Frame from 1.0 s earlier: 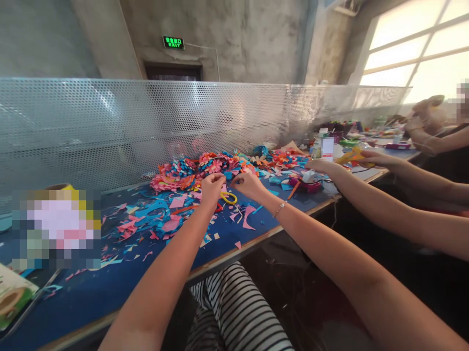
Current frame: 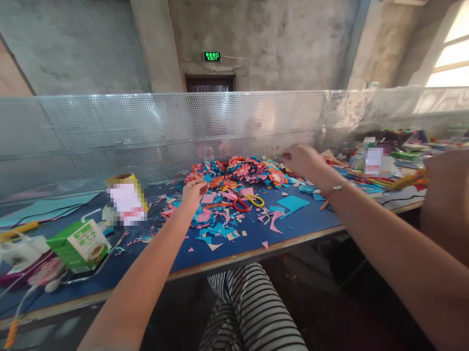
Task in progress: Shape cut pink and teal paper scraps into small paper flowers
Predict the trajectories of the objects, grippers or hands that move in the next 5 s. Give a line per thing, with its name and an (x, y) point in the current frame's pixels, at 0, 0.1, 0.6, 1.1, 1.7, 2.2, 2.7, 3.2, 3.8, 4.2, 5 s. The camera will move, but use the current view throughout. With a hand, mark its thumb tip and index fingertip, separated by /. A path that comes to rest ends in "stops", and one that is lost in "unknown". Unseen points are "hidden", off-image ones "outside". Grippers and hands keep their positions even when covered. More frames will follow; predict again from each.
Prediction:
small teal paper piece: (208, 180) (209, 181) (206, 194) (195, 209) (197, 200) (197, 199) (196, 197) (197, 200) (197, 201) hidden hidden
left hand: (208, 182)/(205, 181) (210, 184)/(206, 183) (207, 199)/(204, 193) (196, 217)/(196, 215) (196, 205)/(196, 206) (196, 203)/(196, 204) (193, 201)/(194, 202) (201, 204)/(195, 198) (203, 204)/(197, 205) unknown
right hand: (284, 158)/(282, 162) (260, 169)/(260, 172) (211, 186)/(213, 188) (216, 197)/(215, 198) (217, 201)/(217, 203) (212, 200)/(213, 201) (210, 206)/(209, 199) (213, 204)/(211, 196) (212, 205)/(210, 197) (212, 204)/(213, 194) (314, 189)/(302, 191)

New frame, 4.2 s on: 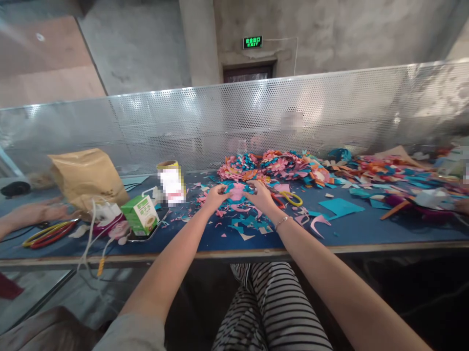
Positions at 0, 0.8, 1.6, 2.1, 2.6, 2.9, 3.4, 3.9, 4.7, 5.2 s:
right hand: (244, 192)/(246, 183) (375, 189)/(357, 190) (404, 322)/(376, 304) (402, 269)/(391, 271) (317, 243)/(310, 249) (309, 245)/(302, 254) (308, 245)/(302, 254) (309, 246)/(301, 255) (310, 247)/(301, 255) (307, 226)/(304, 208)

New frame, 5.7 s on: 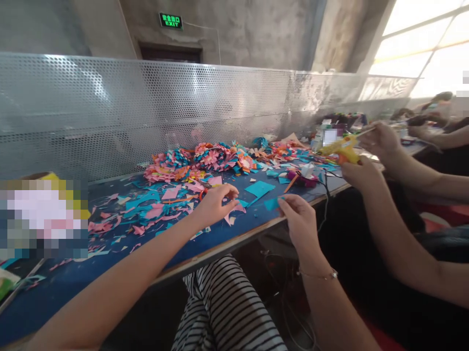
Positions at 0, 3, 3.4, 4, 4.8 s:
teal paper rectangle: (271, 204) (314, 189) (295, 212) (258, 226) (255, 230)
right hand: (277, 200)/(278, 201) (318, 191)/(322, 194) (305, 216)/(305, 213) (265, 225)/(266, 224) (260, 229)/(256, 225)

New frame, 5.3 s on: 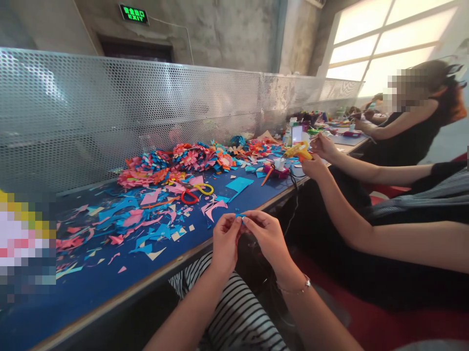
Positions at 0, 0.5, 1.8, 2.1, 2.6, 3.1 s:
teal paper rectangle: (240, 215) (263, 203) (276, 174) (275, 176) (220, 175) (107, 208)
left hand: (244, 217)/(241, 219) (266, 203)/(261, 203) (277, 174)/(273, 174) (276, 175)/(273, 175) (221, 178)/(215, 176) (108, 209)/(103, 210)
right hand: (242, 218)/(241, 217) (264, 202)/(271, 188) (256, 208)/(254, 198) (256, 209)/(254, 199) (255, 212)/(253, 207) (138, 217)/(145, 215)

